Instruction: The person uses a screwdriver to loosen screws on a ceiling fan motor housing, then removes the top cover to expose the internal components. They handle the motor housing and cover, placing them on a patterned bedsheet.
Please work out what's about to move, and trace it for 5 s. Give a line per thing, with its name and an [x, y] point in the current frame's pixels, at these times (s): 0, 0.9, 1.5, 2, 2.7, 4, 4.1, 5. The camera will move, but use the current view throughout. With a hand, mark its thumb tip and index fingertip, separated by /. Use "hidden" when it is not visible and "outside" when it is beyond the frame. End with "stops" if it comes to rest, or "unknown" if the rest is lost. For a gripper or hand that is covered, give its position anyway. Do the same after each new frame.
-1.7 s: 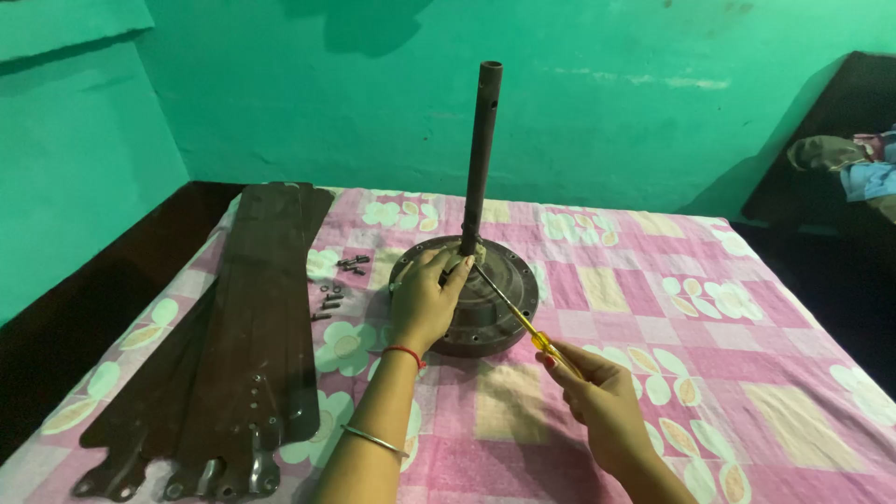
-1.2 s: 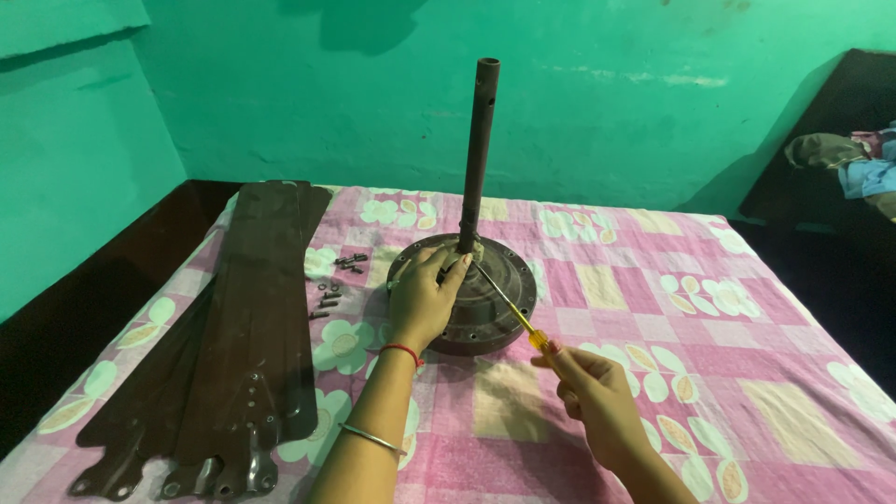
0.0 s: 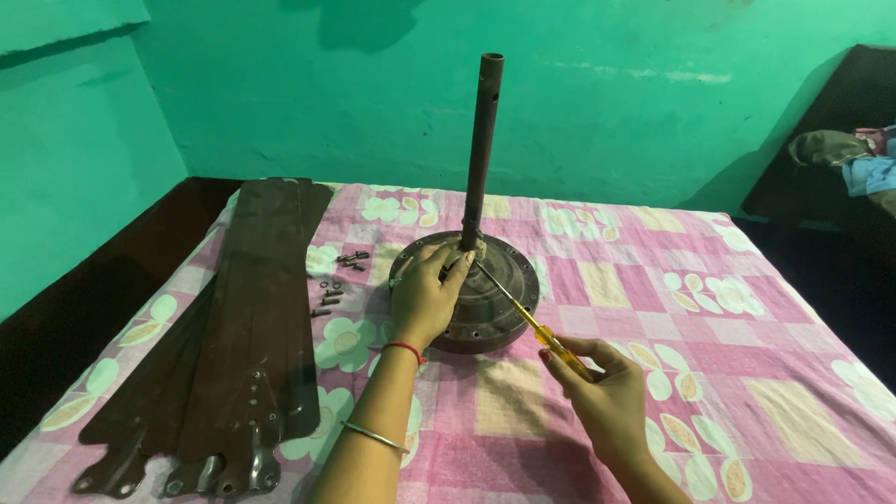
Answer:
right hand: [552, 356]/[556, 343] [558, 352]/[557, 346] [561, 348]/[552, 353] [561, 347]/[550, 353] [560, 345]/[545, 364] [545, 368]/[537, 350] [548, 353]/[524, 365] [550, 361]/[544, 346]

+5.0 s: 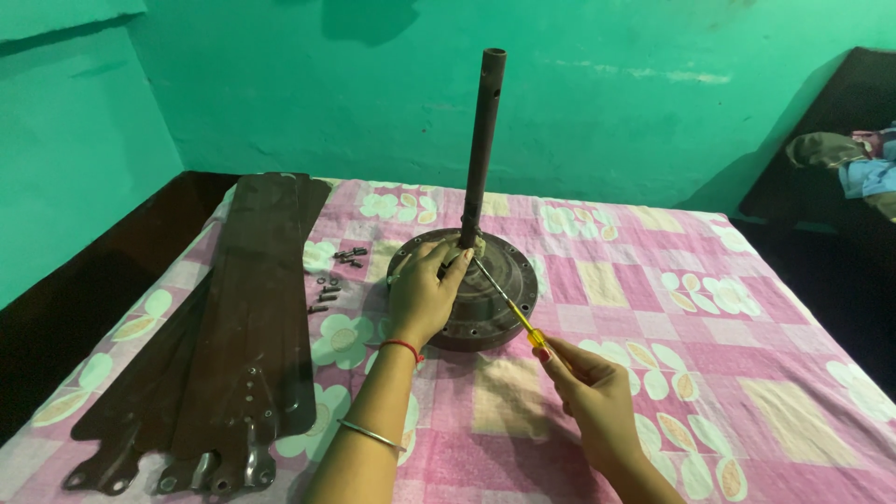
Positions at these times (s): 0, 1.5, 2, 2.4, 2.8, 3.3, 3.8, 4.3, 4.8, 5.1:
right hand: [548, 360]/[542, 345] [555, 353]/[538, 372] [555, 359]/[532, 363] [554, 358]/[539, 348] [552, 364]/[546, 347] [542, 359]/[535, 343] [550, 349]/[530, 366] [555, 358]/[527, 365] [559, 360]/[530, 371] [559, 358]/[534, 369]

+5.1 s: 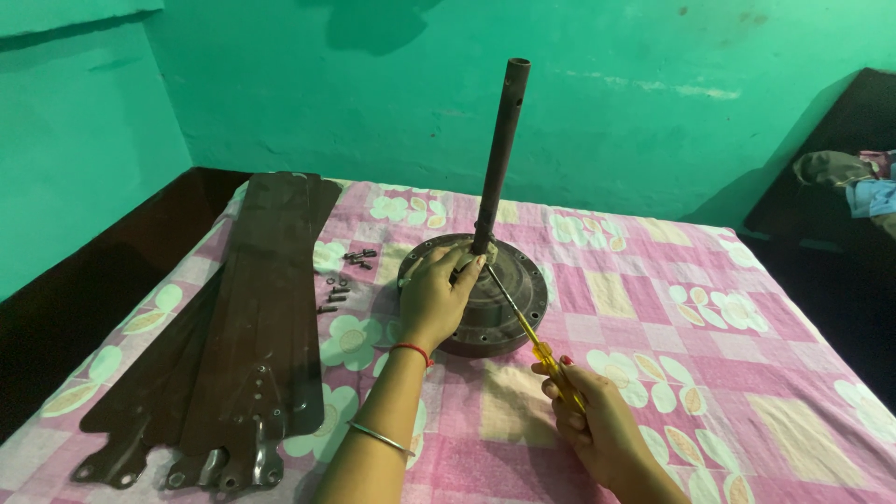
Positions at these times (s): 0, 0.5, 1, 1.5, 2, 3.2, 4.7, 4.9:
right hand: [567, 367]/[541, 377] [568, 368]/[540, 373] [561, 376]/[553, 363] [552, 378]/[546, 358] [559, 382]/[554, 358] [552, 369]/[540, 389] [549, 361]/[539, 382] [545, 375]/[541, 362]

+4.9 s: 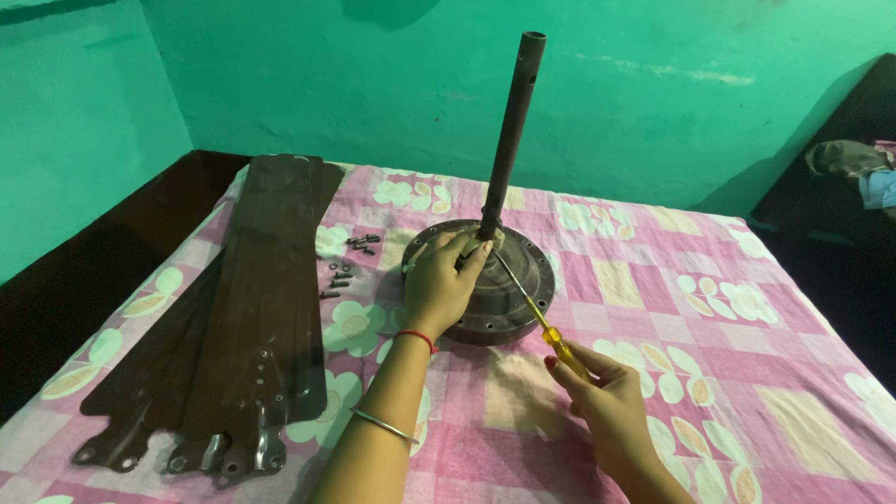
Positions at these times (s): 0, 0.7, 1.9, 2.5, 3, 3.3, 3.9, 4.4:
right hand: [557, 365]/[552, 352] [559, 358]/[544, 356] [565, 347]/[540, 364] [567, 352]/[546, 358] [570, 366]/[565, 343] [569, 356]/[551, 354] [569, 367]/[571, 346] [570, 366]/[569, 347]

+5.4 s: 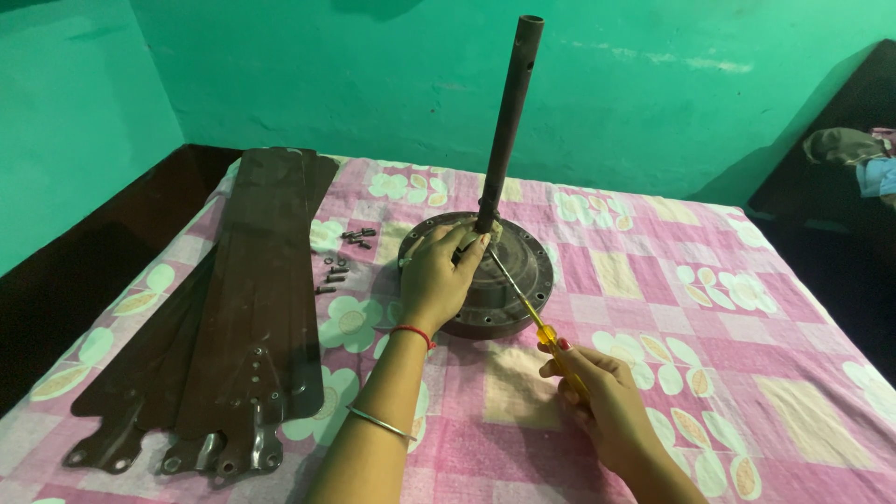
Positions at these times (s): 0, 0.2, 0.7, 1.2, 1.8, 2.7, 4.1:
yellow-handled screwdriver: [543, 329] [545, 329] [545, 326] [547, 326] [546, 327] [555, 330] [584, 377]
right hand: [564, 349]/[550, 374] [561, 353]/[550, 370] [565, 347]/[550, 368] [560, 361]/[558, 341] [563, 341]/[548, 348] [561, 355]/[570, 329] [489, 261]/[501, 248]

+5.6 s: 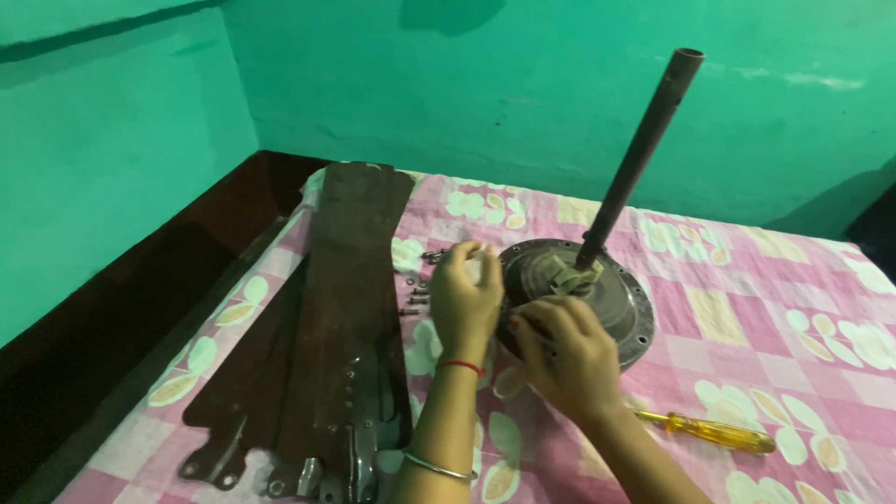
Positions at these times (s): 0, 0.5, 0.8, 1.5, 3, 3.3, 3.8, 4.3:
beige plastic terminal connector: [575, 277] [575, 277] [575, 277] [575, 277] [583, 329] [503, 325] [442, 349] hidden
left hand: [491, 247]/[478, 244] [366, 258]/[368, 251] [372, 253]/[376, 249] [463, 252]/[463, 244] [544, 308]/[549, 287] [457, 290]/[463, 279] [423, 307]/[423, 306] [434, 315]/[434, 316]
right hand: [521, 323]/[527, 310] [428, 290]/[433, 291] [431, 292]/[434, 296] [552, 339]/[540, 320] [625, 325]/[609, 334] [524, 329]/[526, 319] [447, 338]/[445, 328] [522, 408]/[511, 376]

